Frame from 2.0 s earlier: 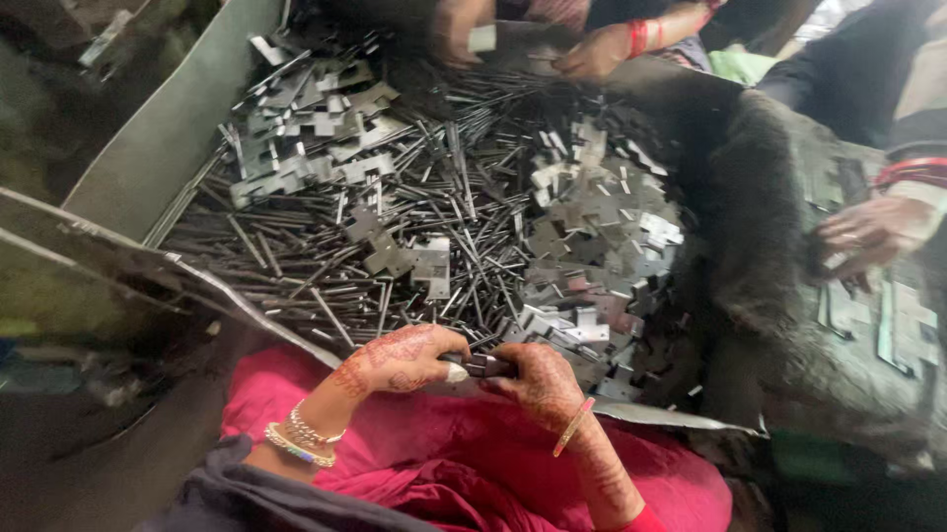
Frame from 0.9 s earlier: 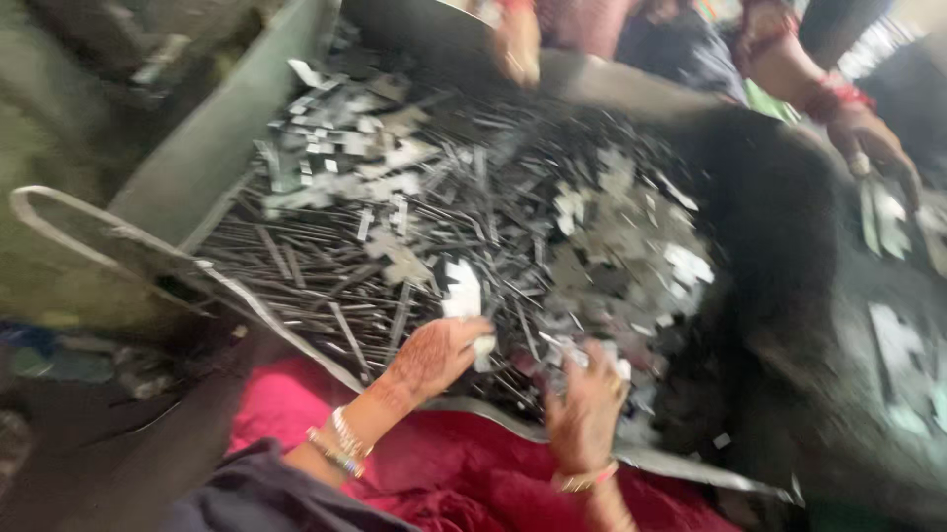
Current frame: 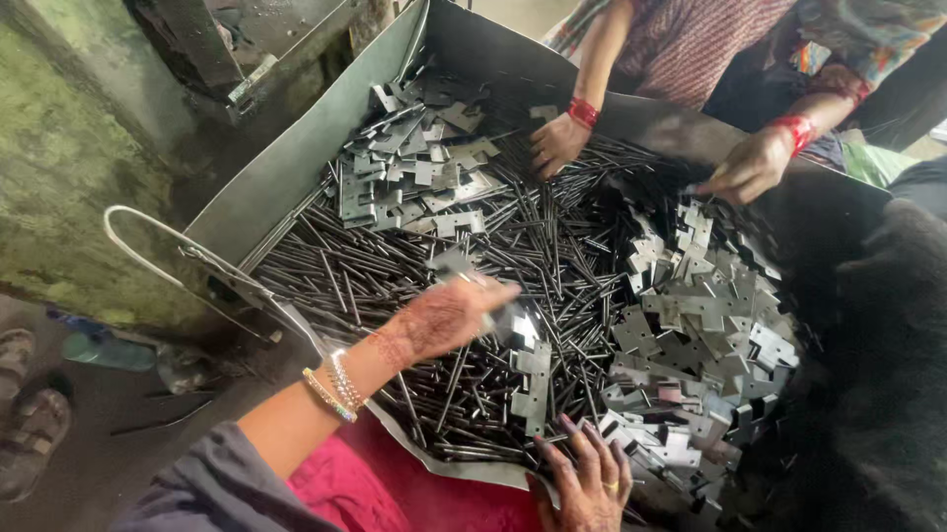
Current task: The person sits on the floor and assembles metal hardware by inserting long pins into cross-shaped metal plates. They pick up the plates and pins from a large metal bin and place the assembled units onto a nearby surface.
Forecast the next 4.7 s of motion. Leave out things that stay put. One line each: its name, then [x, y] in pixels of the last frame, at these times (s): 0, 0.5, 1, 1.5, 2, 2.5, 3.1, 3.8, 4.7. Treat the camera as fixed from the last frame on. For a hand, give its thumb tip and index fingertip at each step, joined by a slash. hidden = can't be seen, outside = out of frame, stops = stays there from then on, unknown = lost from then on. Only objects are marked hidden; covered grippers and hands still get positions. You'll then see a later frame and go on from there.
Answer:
notched metal hinge plate: hidden hidden hidden hidden hidden [590, 319] [857, 484] outside [706, 518]
notched metal hinge plate: hidden hidden hidden hidden hidden hidden hidden [584, 349] [614, 396]
long steel pin: hidden hidden hidden hidden hidden hidden hidden outside [650, 477]
left hand: [484, 303]/[490, 294] [366, 210]/[327, 191] [389, 257]/[391, 254] [373, 232]/[355, 218] [480, 310]/[486, 293] [461, 357]/[473, 341] [650, 363]/[650, 347] [550, 354]/[564, 332] [604, 383]/[608, 367]
right hand: [531, 475]/[547, 433] [517, 466]/[536, 428] [506, 457]/[532, 421] [517, 443]/[534, 415] [540, 405]/[554, 376] [599, 318]/[604, 320] [855, 448]/[842, 430] [690, 498]/[670, 476] [699, 455]/[672, 425]

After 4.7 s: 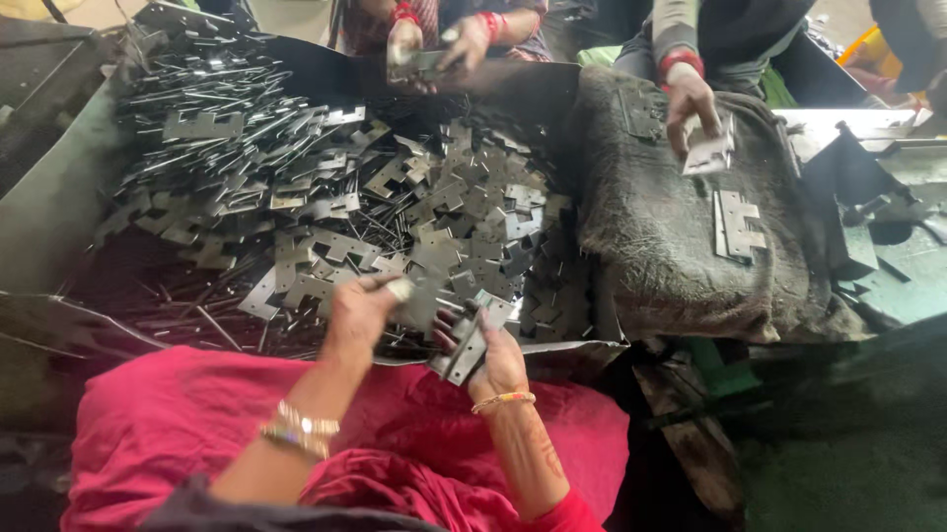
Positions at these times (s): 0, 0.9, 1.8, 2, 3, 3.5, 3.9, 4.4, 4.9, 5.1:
notched metal hinge plate: [473, 337] [470, 283] [625, 223] stops
notched metal hinge plate: hidden hidden [357, 266] [369, 280] [419, 335] [408, 327] [469, 291] [711, 218] [647, 210] [647, 210]
notched metal hinge plate: hidden hidden hidden hidden hidden hidden hidden hidden [406, 291] [412, 319]
notched metal hinge plate: hidden hidden hidden hidden [412, 280] [422, 354] hidden hidden hidden hidden
left hand: [404, 292]/[406, 280] [293, 322]/[307, 288] [362, 371]/[356, 349] [276, 336]/[282, 317] [386, 282]/[386, 265] [416, 356]/[424, 341] [354, 286]/[372, 259] [324, 270]/[325, 246] [365, 327]/[361, 309] [382, 355]/[377, 340]
right hand: [485, 309]/[465, 301] [515, 320]/[517, 311] [397, 290]/[393, 288] [364, 298]/[365, 302] [475, 309]/[452, 308] [465, 319]/[476, 304] [506, 321]/[510, 316] [714, 238]/[742, 243] [450, 317]/[441, 305] [438, 279]/[426, 273]

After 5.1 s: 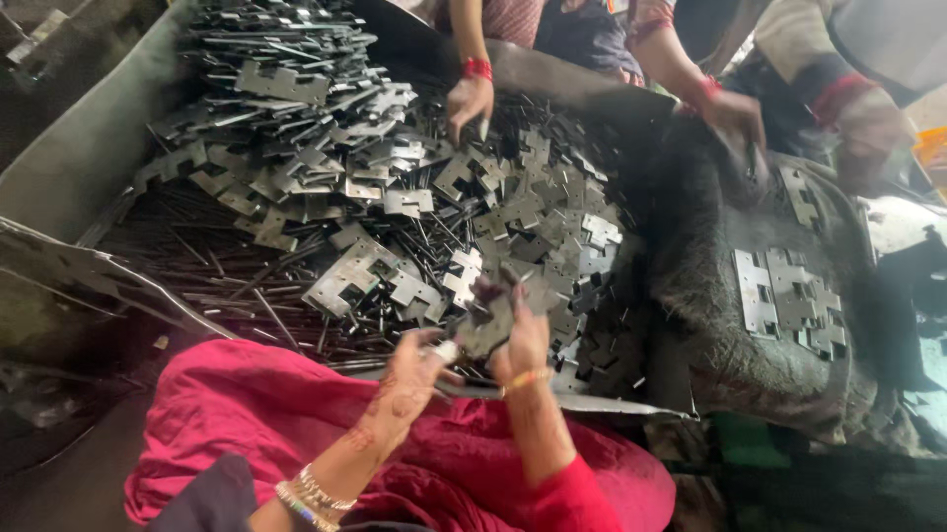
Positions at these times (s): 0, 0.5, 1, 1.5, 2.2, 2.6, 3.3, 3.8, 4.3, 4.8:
notched metal hinge plate: [491, 322] [488, 214] [562, 357] [499, 329] [541, 288] [745, 269] [775, 297] [775, 297] [775, 297] hidden
notched metal hinge plate: hidden hidden hidden hidden hidden hidden hidden [490, 229] [531, 269] [574, 309]
notched metal hinge plate: hidden hidden hidden hidden hidden hidden [426, 293] [426, 293] [426, 293] [397, 283]
left hand: [447, 348]/[438, 329] [419, 289]/[414, 285] [480, 262]/[467, 270] [477, 337]/[475, 326] [348, 274]/[343, 261] [351, 261]/[362, 243] [354, 291]/[358, 283] [342, 293]/[348, 284] [417, 265]/[421, 256] [486, 243]/[476, 226]
right hand: [521, 285]/[505, 273] [491, 228]/[496, 226] [578, 326]/[561, 319] [518, 317]/[497, 307] [561, 304]/[564, 296] [689, 272]/[708, 269] [438, 269]/[454, 270] [463, 225]/[467, 223] [471, 257]/[473, 257] [566, 295]/[554, 291]

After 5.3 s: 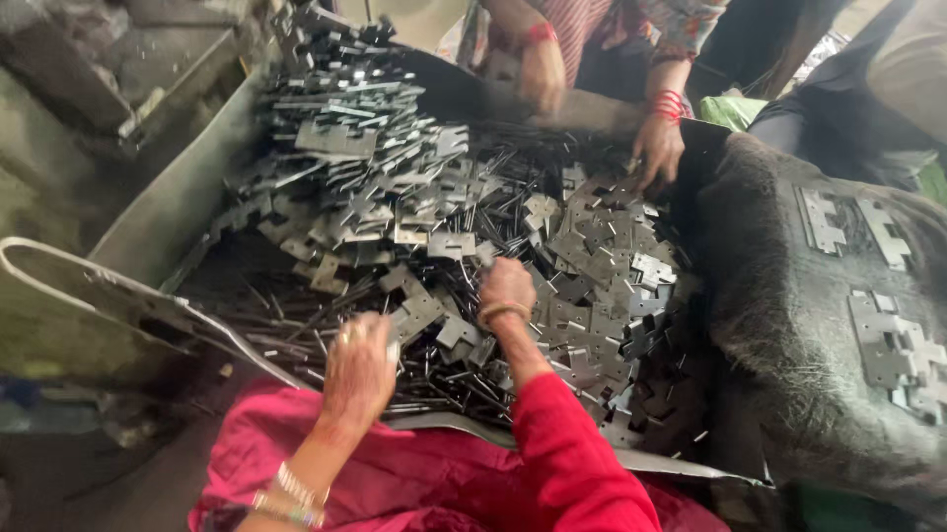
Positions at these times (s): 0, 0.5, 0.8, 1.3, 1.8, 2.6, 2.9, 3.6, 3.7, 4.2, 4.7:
notched metal hinge plate: [581, 371] [512, 417] [500, 446] [509, 429] [842, 331] [831, 333] [831, 333] [831, 333] hidden hidden hidden
notched metal hinge plate: hidden hidden hidden hidden hidden [449, 288] [459, 283] [547, 380] [520, 383] [503, 394] [740, 324]
notched metal hinge plate: [411, 313] [433, 330] [480, 402] hidden hidden hidden hidden hidden hidden hidden hidden
notched metal hinge plate: hidden hidden hidden hidden hidden hidden hidden [532, 293] [501, 356] [479, 410] hidden
left hand: [396, 347]/[387, 319] [418, 335]/[420, 321] [485, 403]/[476, 380] [462, 373]/[471, 361] [400, 318]/[405, 307] [346, 346]/[349, 321] [420, 292]/[426, 276] [504, 306]/[497, 297] [489, 350]/[491, 342] [472, 401]/[484, 381] [400, 314]/[404, 292]
right hand: [492, 277]/[496, 284] [537, 356]/[510, 354] [514, 367]/[492, 354] [523, 423]/[527, 401] [812, 332]/[848, 346] [470, 301]/[470, 298] [484, 293]/[483, 292] [549, 355]/[541, 343] [554, 352]/[524, 340] [537, 368]/[553, 339] [757, 355]/[757, 351]

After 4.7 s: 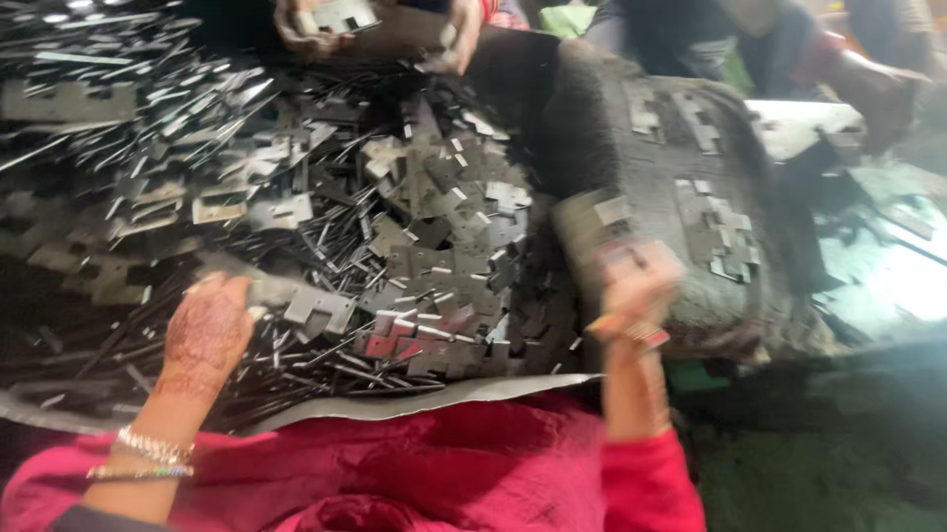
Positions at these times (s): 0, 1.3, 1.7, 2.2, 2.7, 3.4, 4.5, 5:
notched metal hinge plate: [595, 236] [670, 220] [670, 220] [670, 220] [670, 220] hidden hidden hidden
notched metal hinge plate: hidden hidden [399, 220] [403, 322] [309, 410] [333, 420] [601, 297] [601, 297]
brownish metal hinge plate: [244, 278] [197, 359] [197, 354] [273, 319] [275, 329] [379, 379] hidden hidden
notched metal hinge plate: hidden hidden hidden hidden hidden hidden [378, 354] [351, 252]
long steel pin: hidden hidden [424, 213] [406, 324] [364, 366] hidden hidden hidden
left hand: [250, 309]/[247, 282] [155, 342]/[149, 335] [154, 340]/[150, 334] [250, 311]/[250, 286] [254, 344]/[259, 326] [365, 385]/[379, 364] [352, 380]/[357, 372] [191, 382]/[190, 354]
right hand: [613, 262]/[613, 258] [369, 247]/[370, 237] [454, 216]/[452, 206] [424, 288]/[412, 282] [361, 337]/[351, 327] [412, 366]/[410, 339] [451, 311]/[437, 323] [351, 248]/[344, 236]

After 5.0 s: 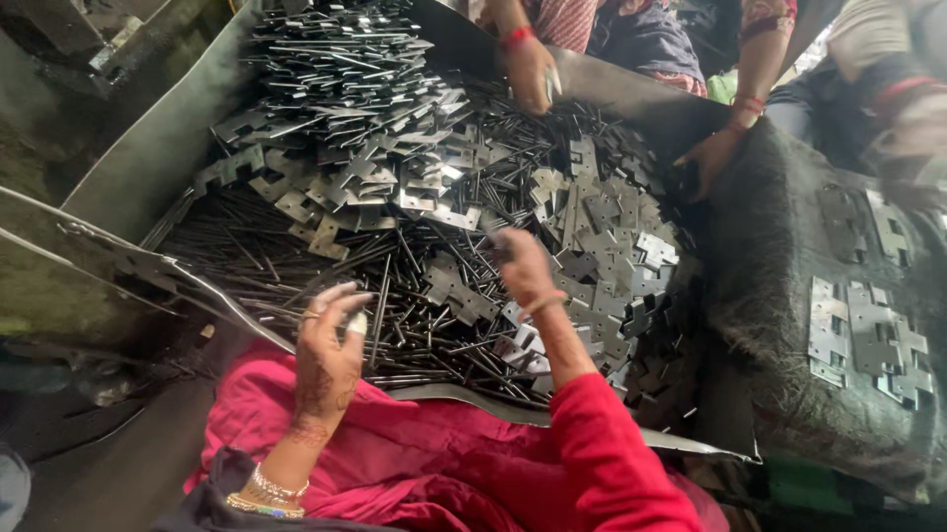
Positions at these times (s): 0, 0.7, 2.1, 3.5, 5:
notched metal hinge plate: [499, 251] [637, 296] [518, 346] [846, 336] hidden
notched metal hinge plate: hidden hidden hidden [480, 242] [493, 335]
left hand: [361, 317]/[367, 294] [512, 293]/[516, 296] [493, 289]/[492, 277] [356, 308]/[369, 290] [479, 320]/[466, 284]
right hand: [499, 248]/[496, 236] [616, 313]/[619, 315] [532, 359]/[538, 344] [497, 251]/[498, 251] [520, 307]/[479, 299]

